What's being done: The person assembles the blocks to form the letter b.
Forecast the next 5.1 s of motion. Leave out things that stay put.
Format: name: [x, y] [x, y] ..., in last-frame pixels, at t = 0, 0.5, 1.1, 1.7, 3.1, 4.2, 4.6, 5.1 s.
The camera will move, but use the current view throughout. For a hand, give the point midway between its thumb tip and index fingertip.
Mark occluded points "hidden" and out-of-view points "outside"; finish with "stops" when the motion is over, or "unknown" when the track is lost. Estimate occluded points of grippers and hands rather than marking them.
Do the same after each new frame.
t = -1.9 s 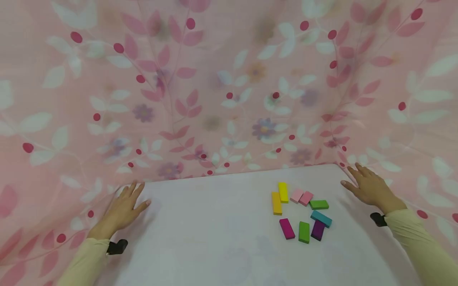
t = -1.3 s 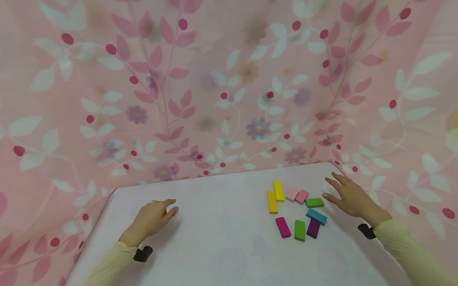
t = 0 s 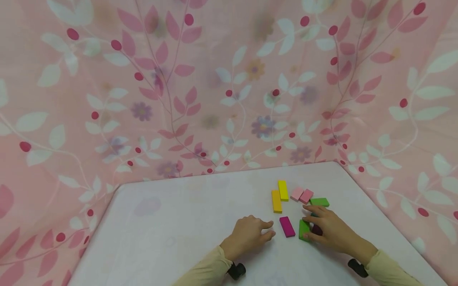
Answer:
magenta block: [287, 226] [287, 226] [288, 226] [288, 226] [252, 226] [237, 227] [232, 227] [232, 227]
green block: [304, 230] [304, 230] [304, 230] [304, 230] [277, 243] [250, 243] [246, 245] [239, 246]
left hand: [274, 230] [287, 233] [292, 237] [292, 229] [251, 227] [235, 228] [230, 228] [230, 228]
right hand: [302, 231] [302, 231] [302, 230] [303, 230] [276, 243] [248, 243] [244, 245] [237, 247]

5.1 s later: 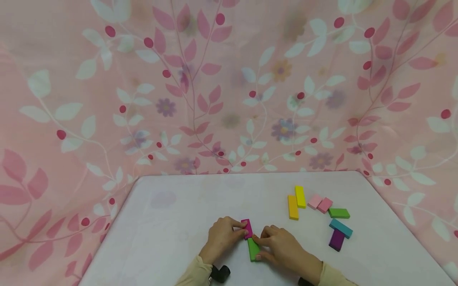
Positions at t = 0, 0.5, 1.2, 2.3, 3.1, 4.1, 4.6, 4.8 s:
left hand: [246, 229] [246, 230] [247, 232] [248, 234] [251, 240] stops
right hand: [252, 250] [250, 250] [249, 250] [247, 247] [247, 247] [284, 210] [293, 210] [292, 211]

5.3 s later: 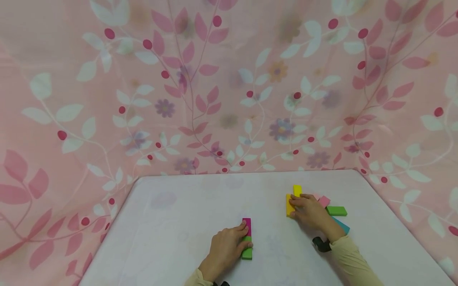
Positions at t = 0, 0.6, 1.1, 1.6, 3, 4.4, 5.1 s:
orange block: [291, 205] [282, 205] [270, 202] [263, 200] [244, 207] stops
right hand: [290, 209] [282, 210] [269, 204] [262, 203] [244, 212] [244, 212] [259, 198]

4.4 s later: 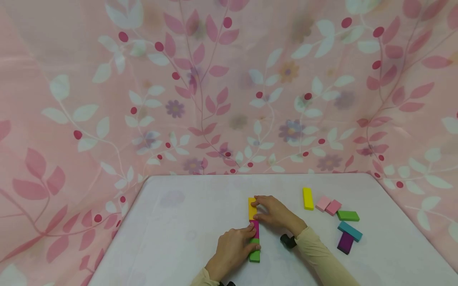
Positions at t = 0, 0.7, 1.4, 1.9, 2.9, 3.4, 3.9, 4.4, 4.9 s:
yellow block: [308, 198] [308, 198] [306, 199] [298, 198] [291, 194] [283, 190] [276, 188] [270, 187] [264, 186]
right hand: [252, 213] [268, 199] [301, 197] [294, 193] [290, 194] [282, 191] [276, 189] [269, 188] [263, 187]

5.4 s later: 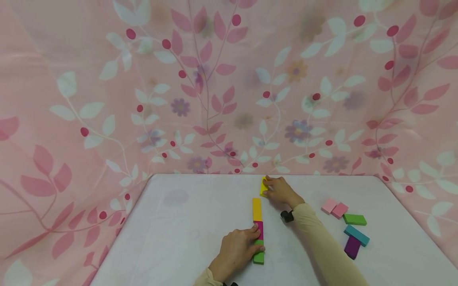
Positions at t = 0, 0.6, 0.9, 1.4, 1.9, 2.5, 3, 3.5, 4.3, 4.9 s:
yellow block: [264, 186] [257, 187] stops
right hand: [262, 188] [255, 189] [255, 189] [254, 190] [254, 191] [253, 193] [253, 193] [253, 194] [265, 194] [306, 201]

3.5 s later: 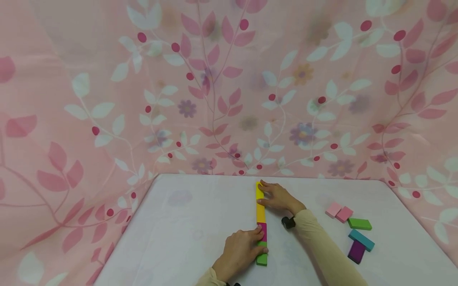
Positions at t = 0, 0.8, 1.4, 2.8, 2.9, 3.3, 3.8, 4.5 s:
light pink block: [333, 210] [333, 210] hidden [319, 218] [318, 217] [315, 217] [308, 216] [298, 214]
right hand: [257, 195] [269, 196] [310, 204] [318, 219] [319, 219] [317, 220] [309, 218] [300, 215]

